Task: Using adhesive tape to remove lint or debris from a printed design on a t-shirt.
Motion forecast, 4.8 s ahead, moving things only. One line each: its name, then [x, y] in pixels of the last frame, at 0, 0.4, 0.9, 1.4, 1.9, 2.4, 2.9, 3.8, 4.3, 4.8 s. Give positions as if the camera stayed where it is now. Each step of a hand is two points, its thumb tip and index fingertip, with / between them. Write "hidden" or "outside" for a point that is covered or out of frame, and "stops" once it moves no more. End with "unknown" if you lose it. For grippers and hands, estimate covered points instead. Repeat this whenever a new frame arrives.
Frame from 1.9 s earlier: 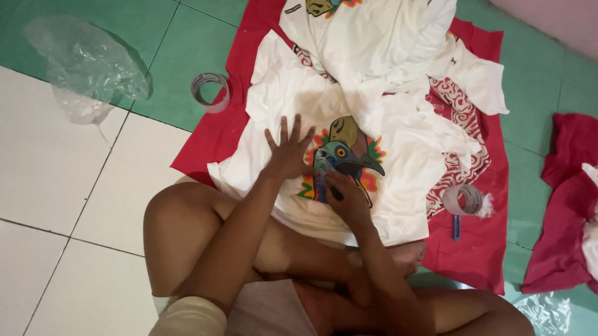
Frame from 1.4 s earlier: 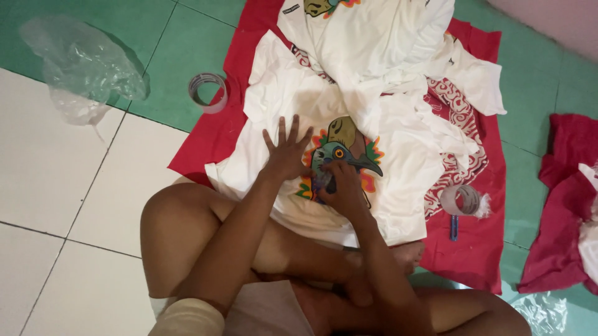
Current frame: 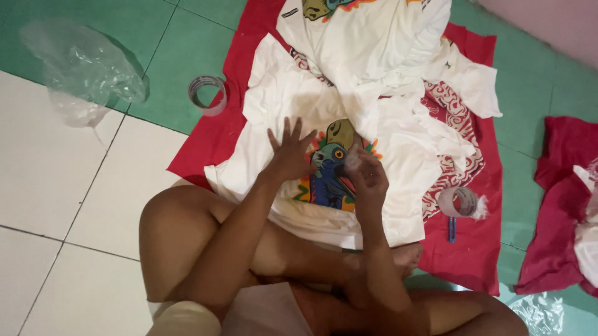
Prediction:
small piece of clear adhesive tape: [352, 161] [335, 169] [328, 158] [318, 159] [314, 168] [316, 169] [317, 163] [318, 163] [315, 162] [314, 160]
left hand: [316, 171]/[315, 131] [344, 162]/[339, 155] [327, 149]/[328, 148] [317, 146]/[319, 144] [316, 166]/[318, 158] [314, 159]/[313, 158] [314, 154]/[308, 154] [313, 153]/[310, 159] [315, 155]/[306, 146] [313, 156]/[304, 150]
right hand: [349, 167]/[361, 155] [323, 185]/[344, 155] [346, 209]/[375, 167] [348, 189]/[365, 167] [322, 169]/[328, 161] [320, 164]/[324, 164] [328, 159]/[327, 164] [327, 160]/[326, 165] [323, 161]/[329, 161] [321, 161]/[333, 156]

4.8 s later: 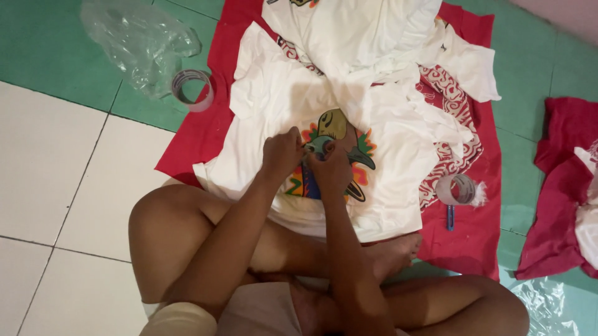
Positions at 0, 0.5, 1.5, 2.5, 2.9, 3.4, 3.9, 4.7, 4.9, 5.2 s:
small piece of clear adhesive tape: [306, 154] [315, 159] [312, 150] [310, 146] [308, 161] [310, 165] [310, 167] [306, 153] [301, 148] [284, 135]
left hand: [306, 150]/[296, 144] [314, 149]/[312, 146] [307, 143]/[301, 148] [310, 144]/[306, 137] [298, 178]/[310, 166] [305, 175]/[302, 177] [304, 177]/[301, 174] [307, 156]/[302, 156] [299, 144]/[293, 149] [291, 132]/[292, 133]
right hand: [314, 156]/[326, 150] [336, 157]/[337, 148] [323, 175]/[321, 163] [316, 174]/[323, 155] [318, 174]/[321, 160] [318, 178]/[315, 165] [320, 177]/[316, 161] [321, 177]/[318, 174] stops

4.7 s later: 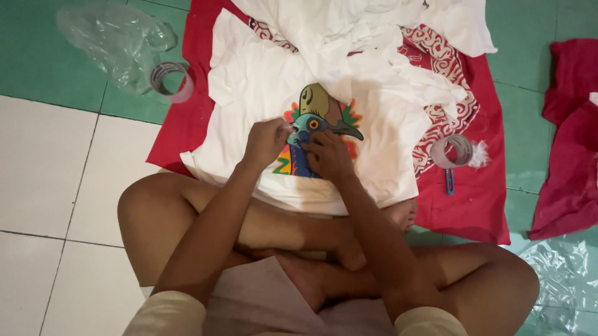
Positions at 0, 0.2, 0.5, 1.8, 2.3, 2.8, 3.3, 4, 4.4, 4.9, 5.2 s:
small piece of clear adhesive tape: [291, 130] [284, 125] [262, 111] [294, 137] [295, 136] [287, 127] [284, 106] [296, 124] stops
left hand: [292, 132]/[287, 133] [281, 121]/[277, 127] [267, 108]/[269, 109] [297, 153]/[291, 153] [300, 151]/[291, 154] [291, 125]/[287, 134] [281, 109]/[285, 101] [295, 138]/[301, 135] stops
right hand: [308, 152]/[305, 149] [310, 151]/[305, 149] [311, 150]/[305, 149] [312, 152]/[303, 135] [312, 152]/[302, 137] [313, 151]/[309, 143] [314, 152]/[310, 145] [313, 147]/[302, 122] [312, 147]/[299, 120] [312, 146]/[305, 116] [313, 144]/[301, 120]

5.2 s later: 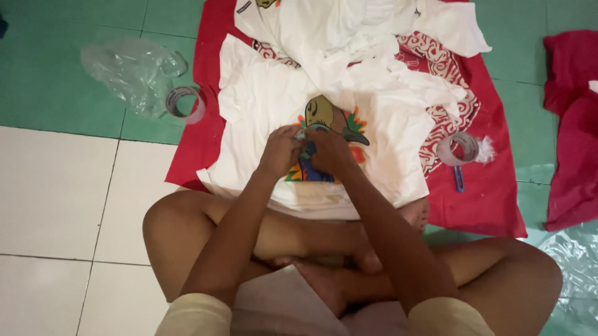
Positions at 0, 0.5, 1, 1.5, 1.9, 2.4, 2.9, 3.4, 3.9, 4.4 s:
small piece of clear adhesive tape: [300, 134] [303, 139] [293, 126] [276, 111] [301, 132] [306, 149] [305, 141] [303, 143] [301, 139] [293, 135]
left hand: [303, 146]/[307, 146] [301, 142]/[305, 140] [283, 125]/[291, 124] [267, 109]/[273, 104] [300, 135]/[301, 128] [301, 155]/[300, 147] [305, 141]/[304, 135] [296, 134]/[295, 137] [295, 130]/[290, 137] [292, 130]/[284, 131]
right hand: [319, 153]/[306, 131] [321, 153]/[314, 143] [321, 148]/[312, 147] [319, 149]/[312, 142] [321, 134]/[325, 113] [312, 152]/[316, 149] [315, 135]/[314, 138] [310, 134]/[312, 137] [311, 129]/[313, 134] [297, 132]/[309, 124]

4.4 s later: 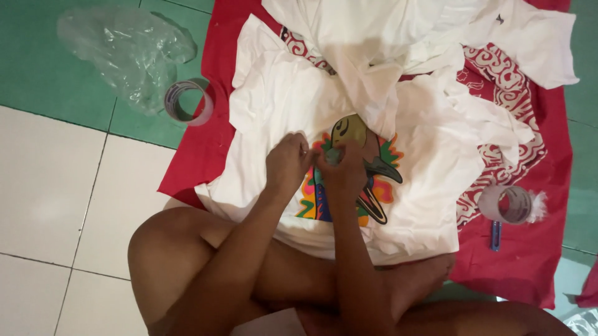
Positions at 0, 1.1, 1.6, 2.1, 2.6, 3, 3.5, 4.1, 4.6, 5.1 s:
small piece of clear adhesive tape: [316, 157] [317, 158] [341, 154] [330, 155] [309, 148] [294, 121] [313, 134] [348, 158] [319, 156] [317, 153]
left hand: [315, 150]/[305, 150] [311, 150]/[306, 150] [340, 162]/[341, 152] [331, 157]/[330, 154] [300, 136]/[299, 138] [282, 121]/[283, 119] [311, 125]/[313, 125] [322, 180]/[320, 144] [317, 149]/[308, 140] [314, 160]/[311, 154]
right hand: [320, 155]/[337, 148] [331, 157]/[347, 147] [352, 160]/[354, 154] [353, 163]/[344, 160] [355, 162]/[343, 160] [354, 162]/[344, 160] [364, 137]/[347, 140] [350, 149]/[357, 145] [322, 153]/[324, 142] [317, 152]/[327, 147]

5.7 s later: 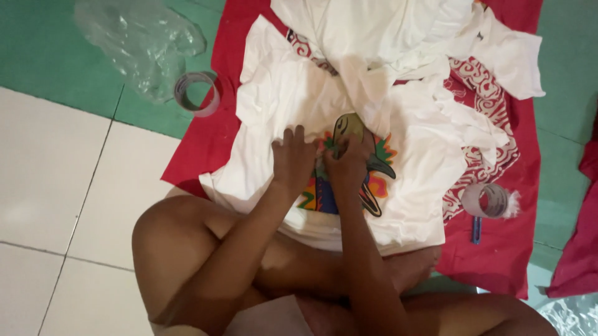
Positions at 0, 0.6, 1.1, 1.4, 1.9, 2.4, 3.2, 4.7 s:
small piece of clear adhesive tape: [320, 154] [322, 161] [318, 165] [319, 147] [321, 158] [339, 154] [517, 212] [483, 207]
left hand: [310, 150]/[314, 147] [311, 152]/[313, 148] [303, 177]/[314, 134] [302, 178]/[312, 133] [308, 180]/[315, 132] [308, 185]/[315, 132] [315, 171]/[325, 146] [320, 187]/[330, 179]
right hand: [328, 150]/[342, 145] [334, 151]/[348, 141] [315, 169]/[321, 160] [321, 145]/[323, 135] [321, 141]/[325, 139] [342, 144]/[343, 140] [518, 208]/[537, 201] [473, 215]/[480, 207]

